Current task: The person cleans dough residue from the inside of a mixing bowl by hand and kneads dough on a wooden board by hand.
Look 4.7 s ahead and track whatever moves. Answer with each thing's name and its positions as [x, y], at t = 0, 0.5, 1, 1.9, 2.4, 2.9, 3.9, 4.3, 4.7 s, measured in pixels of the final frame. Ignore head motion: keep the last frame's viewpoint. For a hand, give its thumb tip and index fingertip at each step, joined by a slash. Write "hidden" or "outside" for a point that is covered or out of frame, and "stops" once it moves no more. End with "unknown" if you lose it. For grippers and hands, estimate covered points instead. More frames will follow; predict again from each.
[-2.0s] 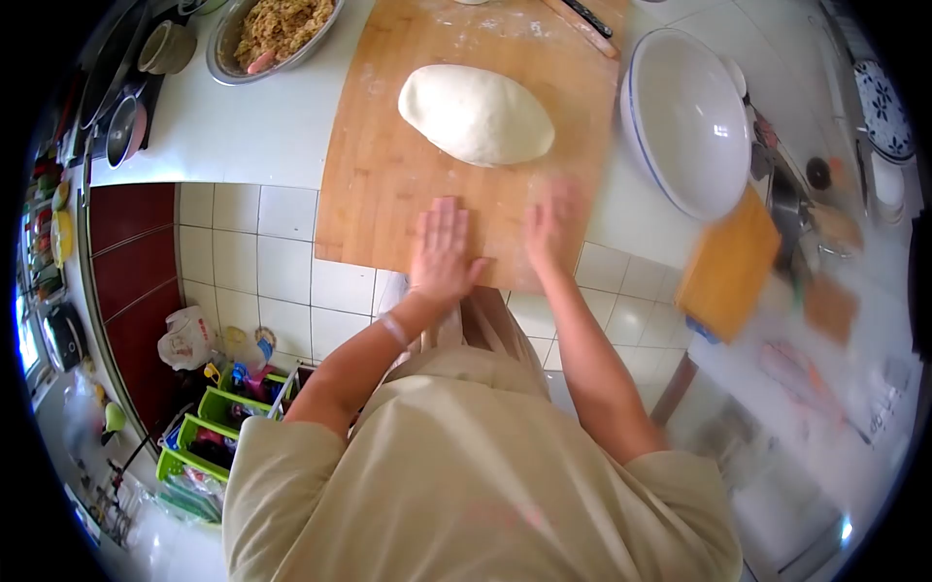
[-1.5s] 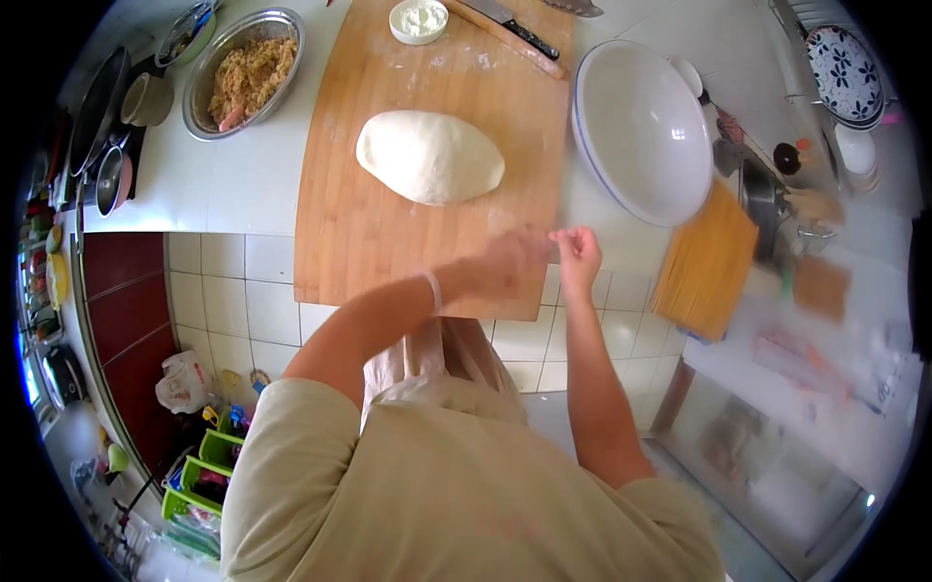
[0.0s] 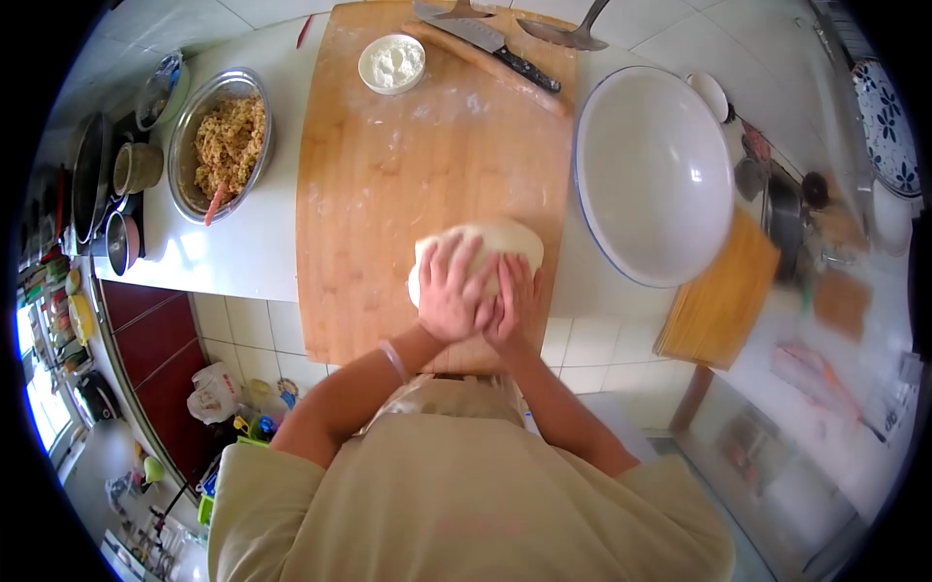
white dough lump: [476, 262] [467, 233] [455, 309] [408, 311] [427, 296] [425, 246] [425, 241] [425, 282] [421, 281]
left hand: [490, 294]/[493, 252] [490, 182]/[479, 174] [459, 361]/[461, 333] [352, 288]/[384, 272] [431, 274]/[414, 239] [420, 168]/[407, 169] [451, 203]/[446, 182] [429, 236]/[420, 226] [427, 311]/[419, 277]
right hand: [496, 294]/[499, 262] [501, 216]/[504, 210] [465, 346]/[474, 312] [422, 301]/[429, 283] [427, 269]/[430, 234] [433, 162]/[433, 162] [439, 199]/[445, 165] [423, 228]/[436, 204] [416, 322]/[406, 286]

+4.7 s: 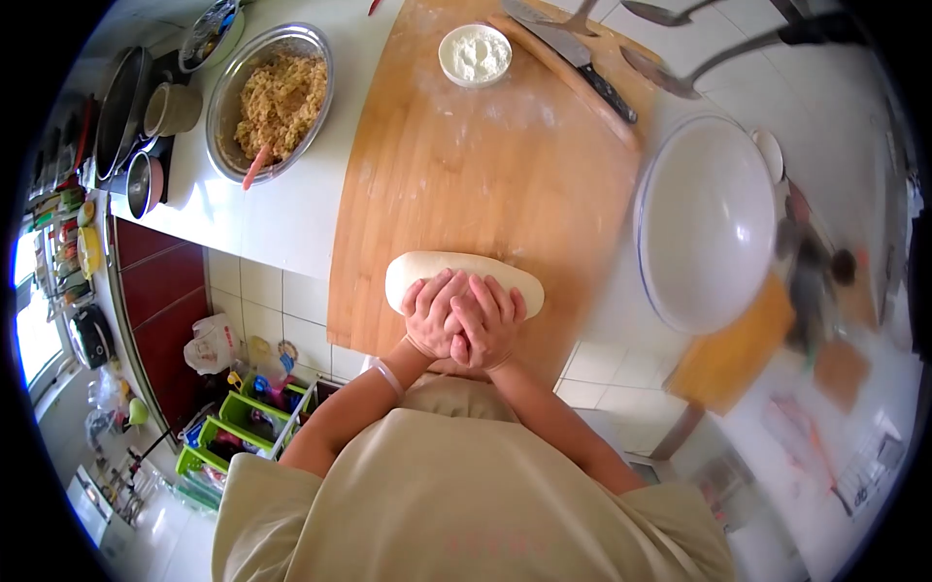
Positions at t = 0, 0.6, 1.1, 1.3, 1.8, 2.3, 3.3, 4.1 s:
white dough lump: [465, 285] [466, 251] [465, 303] [474, 268] [470, 293] [459, 320] [468, 244] [476, 240]
left hand: [471, 322]/[469, 286] [489, 168]/[483, 168] [474, 333]/[469, 296] [486, 279]/[482, 242] [480, 226]/[472, 220] [457, 337]/[459, 299] [336, 203]/[346, 195] [511, 199]/[518, 160]
right hand: [460, 332]/[456, 294] [505, 189]/[510, 174] [479, 336]/[480, 297] [498, 279]/[496, 242] [495, 257]/[499, 252] [466, 341]/[472, 303] [469, 244]/[474, 185] [519, 163]/[525, 151]

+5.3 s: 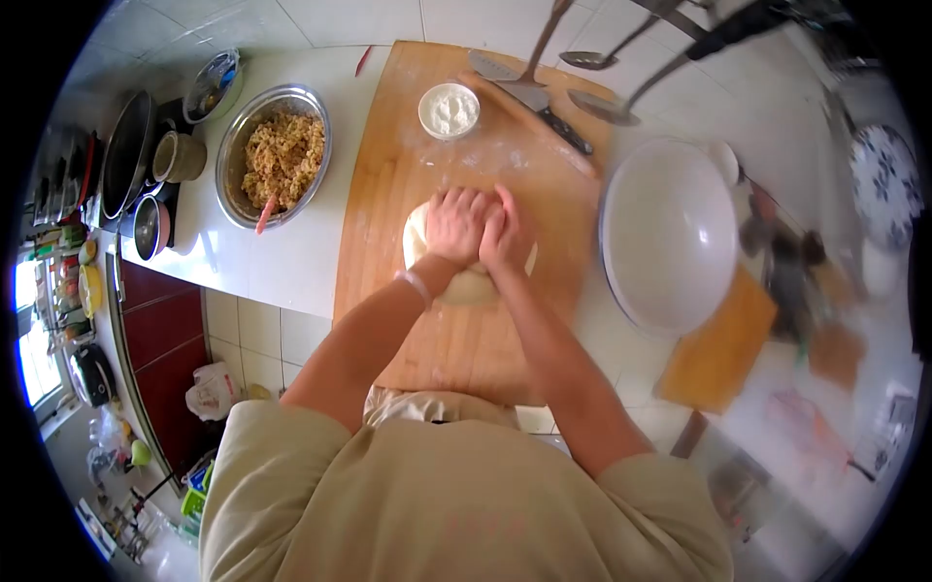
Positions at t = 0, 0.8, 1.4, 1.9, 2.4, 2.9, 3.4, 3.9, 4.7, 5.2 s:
white dough lump: [469, 252] [459, 282] [447, 299] [411, 307] [414, 233] [404, 247] [439, 304] [447, 294] [451, 272] [447, 303]
left hand: [496, 220]/[489, 203] [472, 305]/[472, 275] [463, 241]/[453, 235] [393, 319]/[386, 286] [389, 170]/[387, 170] [331, 242]/[331, 226] [465, 290]/[465, 257] [467, 206]/[458, 187] [473, 265]/[471, 244] [472, 247]/[463, 245]
right hand: [492, 208]/[501, 185] [463, 306]/[466, 269] [470, 256]/[474, 243] [404, 327]/[399, 299] [427, 171]/[431, 166] [407, 259]/[412, 214] [446, 292]/[472, 258] [481, 223]/[479, 217] [466, 262]/[467, 229] [499, 244]/[499, 230]

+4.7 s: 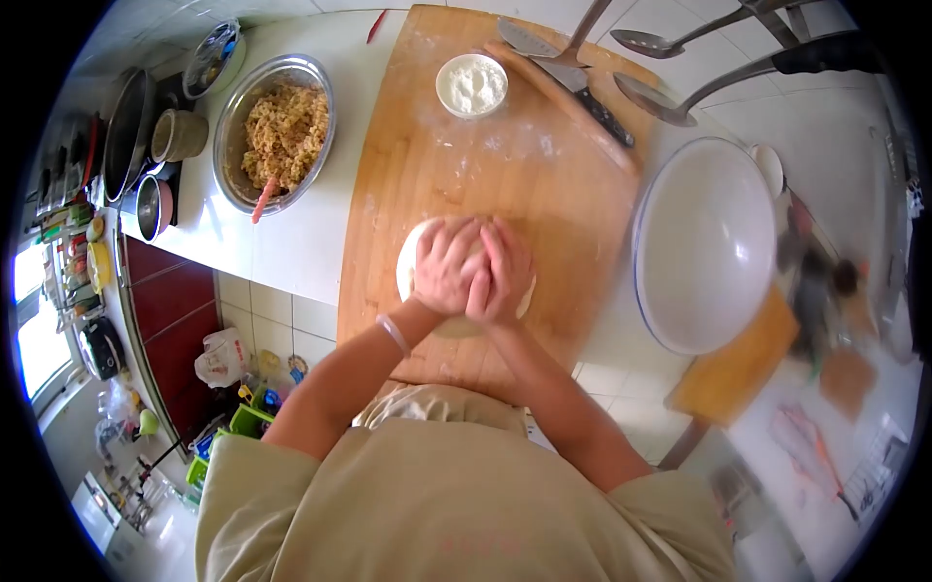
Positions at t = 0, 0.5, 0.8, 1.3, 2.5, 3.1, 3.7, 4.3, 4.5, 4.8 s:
white dough lump: [465, 276] [458, 306] [461, 316] [477, 245] [468, 244] [444, 341] [465, 244] [457, 273] [456, 315] [455, 298]
left hand: [490, 270]/[490, 244] [491, 250]/[480, 244] [474, 341]/[473, 311] [514, 219]/[512, 197] [488, 206]/[486, 189] [438, 353]/[437, 318] [472, 164]/[469, 157] [360, 231]/[364, 209] [471, 277]/[465, 238] [475, 264]/[472, 227]
right hand: [482, 268]/[485, 229] [521, 250]/[523, 230] [460, 346]/[469, 308] [508, 212]/[517, 180] [499, 214]/[501, 188] [446, 360]/[452, 329] [503, 184]/[511, 171] [454, 272]/[463, 231] [478, 290]/[496, 260] [456, 265]/[481, 227]

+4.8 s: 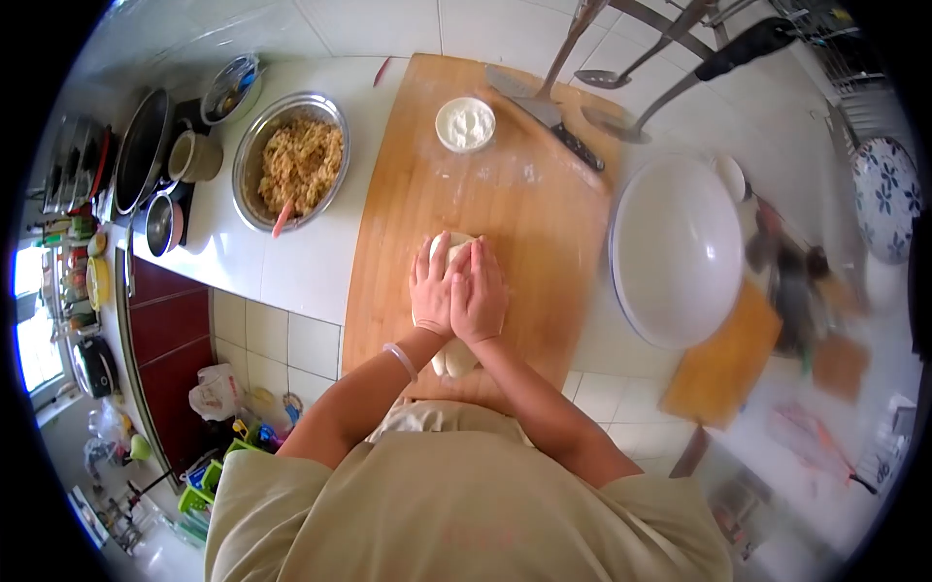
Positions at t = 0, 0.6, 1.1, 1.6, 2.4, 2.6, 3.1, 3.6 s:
white dough lump: [456, 304] [450, 304] [472, 326] [483, 276] [474, 313] [481, 280] [479, 284] [464, 326]
left hand: [473, 275]/[469, 243] [454, 197]/[447, 191] [498, 337]/[495, 317] [515, 245]/[518, 226] [471, 338]/[467, 305] [486, 290]/[478, 258] [488, 224]/[478, 218] [455, 347]/[453, 314]
right hand: [456, 274]/[478, 241] [484, 238]/[473, 243] [487, 330]/[490, 301] [510, 229]/[520, 205] [478, 341]/[476, 309] [492, 293]/[490, 261] [499, 241]/[499, 241] [462, 354]/[466, 323]

